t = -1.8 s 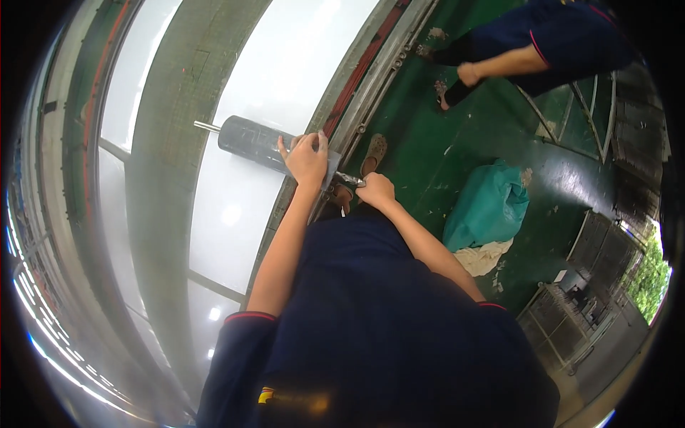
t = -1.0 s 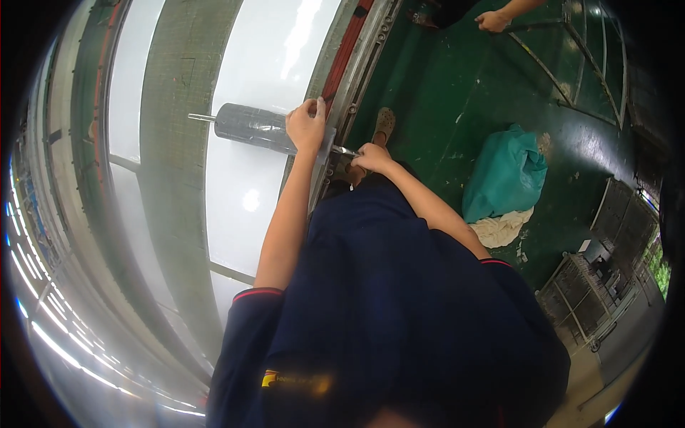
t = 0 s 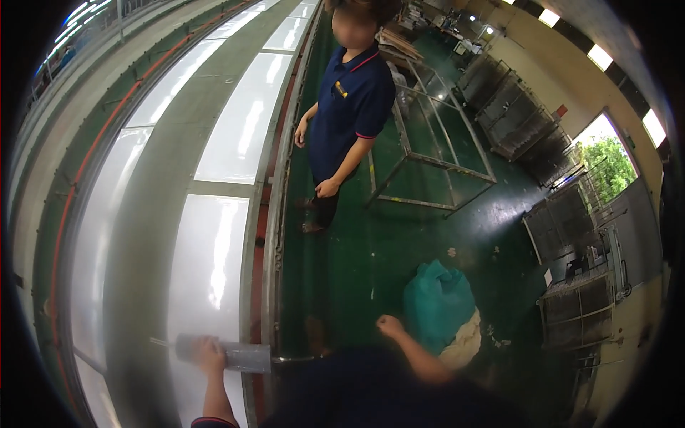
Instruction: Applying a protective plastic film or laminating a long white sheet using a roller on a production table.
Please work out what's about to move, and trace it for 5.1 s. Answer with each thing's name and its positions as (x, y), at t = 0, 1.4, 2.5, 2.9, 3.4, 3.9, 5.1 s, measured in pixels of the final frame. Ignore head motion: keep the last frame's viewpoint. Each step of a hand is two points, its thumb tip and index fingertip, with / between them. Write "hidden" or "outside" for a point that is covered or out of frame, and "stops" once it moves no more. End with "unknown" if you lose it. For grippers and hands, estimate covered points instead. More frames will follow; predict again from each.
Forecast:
gray roller with metal axle: (223, 354) (227, 360) (218, 356) (198, 392) (196, 391) (194, 391) (198, 241)
left hand: (215, 342)/(215, 341) (223, 357)/(217, 347) (231, 356)/(217, 373) (208, 387)/(199, 404) (213, 386)/(197, 407) (208, 389)/(193, 404) (214, 199)/(194, 202)
right hand: (377, 322)/(378, 322) (366, 339)/(368, 339) (299, 385)/(310, 382) (269, 412)/(282, 409) (280, 408)/(280, 402) (288, 360)/(291, 360) (366, 303)/(371, 303)

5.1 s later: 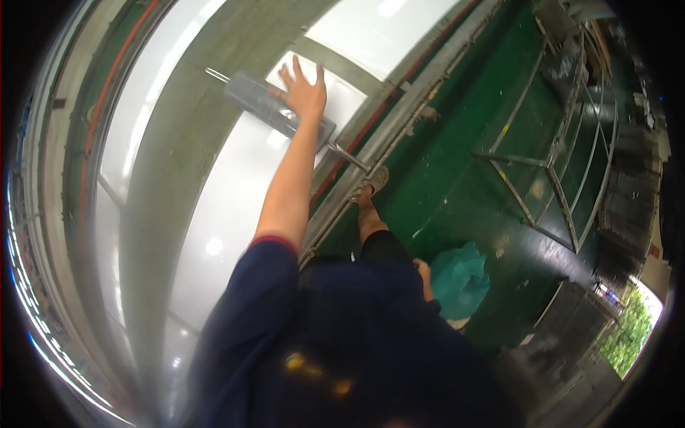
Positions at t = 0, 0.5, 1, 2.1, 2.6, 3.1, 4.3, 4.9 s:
gray roller with metal axle: (278, 110) (358, 20) outside outside outside hidden hidden hidden
left hand: (325, 69)/(296, 59) (380, 22)/(365, 6) outside outside unknown
right hand: (409, 265)/(413, 265) (475, 210)/(470, 210) (513, 132)/(511, 135) (551, 41)/(550, 42) outside (569, 5)/(568, 5) outside outside/(567, 1)

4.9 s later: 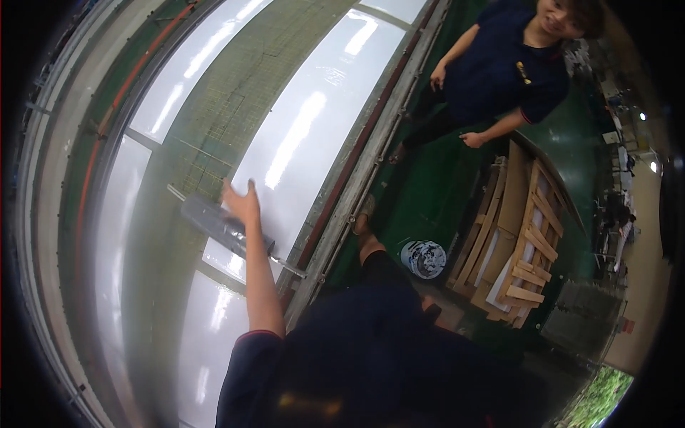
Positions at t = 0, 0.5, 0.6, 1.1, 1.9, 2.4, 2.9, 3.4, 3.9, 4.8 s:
gray roller with metal axle: (226, 227) (237, 178) (250, 159) (305, 74) (367, 18) outside outside outside outside outside
left hand: (253, 180)/(225, 178) (224, 167)/(209, 177) (246, 137)/(225, 158) (299, 79)/(280, 73) (369, 16)/(346, 11) (409, 2)/outside outside outside outside outside
right hand: (415, 297)/(415, 296) (427, 171)/(423, 170) (434, 170)/(431, 170) (430, 125)/(427, 125) (465, 80)/(463, 78) (456, 54)/(454, 56) (442, 43)/(438, 46) (432, 38)/(438, 39) (436, 22)/(439, 25) (465, 32)/(464, 34)

